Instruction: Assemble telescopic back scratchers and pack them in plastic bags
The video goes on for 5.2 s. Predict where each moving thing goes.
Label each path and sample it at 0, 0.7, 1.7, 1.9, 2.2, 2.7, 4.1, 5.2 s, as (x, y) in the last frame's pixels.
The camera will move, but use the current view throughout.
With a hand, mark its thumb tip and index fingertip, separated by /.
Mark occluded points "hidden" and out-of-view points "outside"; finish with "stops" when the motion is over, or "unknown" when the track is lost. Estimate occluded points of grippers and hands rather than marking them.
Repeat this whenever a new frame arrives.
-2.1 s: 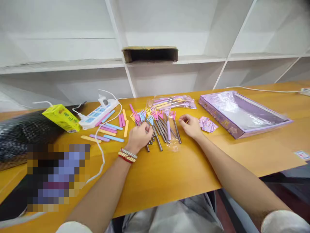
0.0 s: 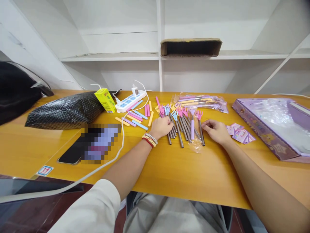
purple back scratcher in clear bag: (193, 127) (193, 127) (193, 127) (192, 126) (192, 126) (193, 126) (174, 112) (176, 109)
left hand: (170, 123)/(168, 125) (170, 123)/(168, 125) (175, 113)/(171, 116) unknown
right hand: (203, 126)/(202, 127) (203, 125)/(202, 127) (194, 121)/(200, 129) (193, 120)/(198, 128) (192, 121)/(197, 127) (192, 125)/(194, 130) (183, 137)/(183, 129) (186, 133)/(190, 129)

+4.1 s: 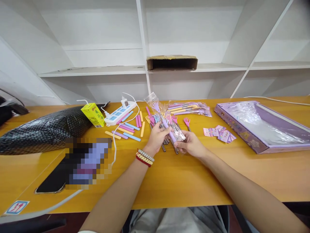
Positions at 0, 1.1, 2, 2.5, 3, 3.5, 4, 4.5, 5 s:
purple back scratcher in clear bag: (165, 122) (166, 119) (171, 119) (173, 118) (173, 118) (175, 120) (174, 125) stops
left hand: (173, 128)/(169, 124) (174, 130)/(172, 124) (180, 138)/(177, 129) (182, 137)/(180, 131) (181, 138)/(177, 131) (182, 139)/(179, 133) (181, 137)/(178, 134) (183, 136)/(181, 134) (183, 136)/(181, 134)
right hand: (175, 144)/(174, 137) (177, 140)/(181, 136) (180, 134)/(181, 138) (179, 135)/(182, 138) (179, 135)/(182, 141) (179, 136)/(180, 145) (180, 134)/(180, 143) (179, 132)/(183, 144) (179, 132)/(183, 144)

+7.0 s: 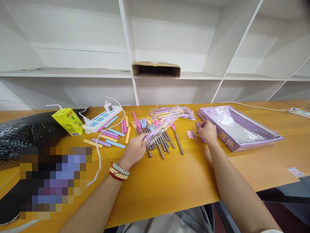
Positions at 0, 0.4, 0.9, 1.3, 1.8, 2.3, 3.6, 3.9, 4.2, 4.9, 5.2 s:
purple back scratcher in clear bag: (161, 128) (164, 130) (165, 134) (165, 134) (166, 134) (166, 134) (163, 133) (164, 133) (163, 132) (164, 133) (166, 135)
small purple label card: (199, 126) (190, 119) (190, 121) (193, 121) (193, 120) (195, 121) (185, 123) (185, 124) (185, 123) (184, 123) (186, 127)
left hand: (147, 139)/(150, 135) (148, 141)/(152, 138) (149, 143)/(154, 139) (149, 143)/(153, 139) (148, 142)/(154, 138) (149, 142)/(153, 138) (147, 141)/(151, 137) (147, 140)/(151, 137) (146, 141)/(150, 137) (146, 141)/(151, 138) (149, 142)/(153, 141)
right hand: (197, 125)/(199, 127) (184, 126)/(184, 126) (187, 126)/(187, 125) (192, 123)/(194, 123) (193, 121)/(195, 119) (194, 119)/(196, 121) (186, 125)/(188, 124) (188, 124)/(187, 125) (188, 123)/(186, 126) (191, 121)/(185, 123) (184, 129)/(188, 129)

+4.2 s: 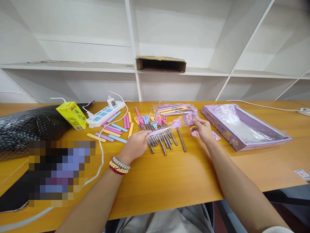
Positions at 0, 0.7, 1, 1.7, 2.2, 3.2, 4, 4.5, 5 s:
purple back scratcher in clear bag: (166, 128) (167, 130) (169, 131) (168, 121) (177, 104) hidden hidden hidden hidden
small purple label card: (188, 120) (187, 120) (189, 123) (193, 117) (193, 100) hidden hidden hidden hidden
left hand: (149, 136)/(153, 133) (149, 137)/(154, 134) (152, 138)/(156, 137) (150, 120)/(146, 118) (162, 102)/(159, 102) (163, 133)/(164, 128) (160, 146)/(157, 133) (159, 147)/(157, 136) (159, 147)/(159, 139)
right hand: (192, 120)/(190, 123) (195, 118)/(189, 120) (188, 125)/(192, 126) (191, 118)/(194, 119) (192, 101)/(193, 102) (182, 129)/(183, 126) (178, 133)/(181, 132) (175, 132)/(175, 131) (171, 138)/(170, 136)

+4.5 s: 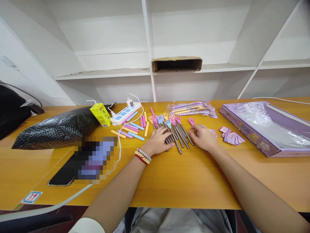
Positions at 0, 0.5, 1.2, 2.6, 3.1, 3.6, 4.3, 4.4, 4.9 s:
pink telescopic back scratcher: hidden hidden hidden (156, 130) (157, 130) (169, 131) (183, 131) (182, 131) (190, 121)
blue telescopic back scratcher: (175, 138) (175, 138) (175, 138) (177, 145) (176, 140) (177, 143) stops
left hand: (174, 144)/(172, 134) (174, 145)/(174, 137) (175, 146)/(174, 138) (157, 131)/(154, 135) (157, 131)/(153, 133) (170, 131)/(168, 136) (177, 137)/(176, 138) (176, 135)/(176, 135) (149, 121)/(146, 129)
right hand: (191, 131)/(191, 130) (186, 136)/(184, 135) (190, 135)/(189, 135) (175, 148)/(183, 149) (177, 145)/(182, 147) (181, 136)/(184, 141) (190, 126)/(187, 130) (192, 124)/(188, 130) (249, 106)/(243, 115)

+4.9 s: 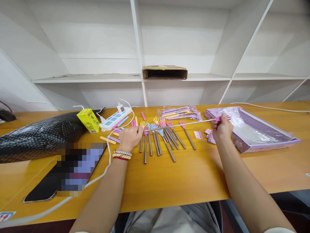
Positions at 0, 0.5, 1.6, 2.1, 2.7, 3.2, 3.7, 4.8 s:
pink telescopic back scratcher: (178, 125) (184, 127) (165, 133) (183, 125) (174, 123) (168, 127) (197, 127) (174, 128)
left hand: (140, 127)/(138, 134) (122, 128)/(124, 132) (155, 128)/(152, 137) (129, 126)/(129, 130) (135, 125)/(134, 131) (152, 126)/(150, 134) (135, 127)/(135, 132) (159, 130)/(154, 135)
right hand: (224, 111)/(221, 119) (262, 119)/(253, 122) (178, 129)/(176, 134) unknown

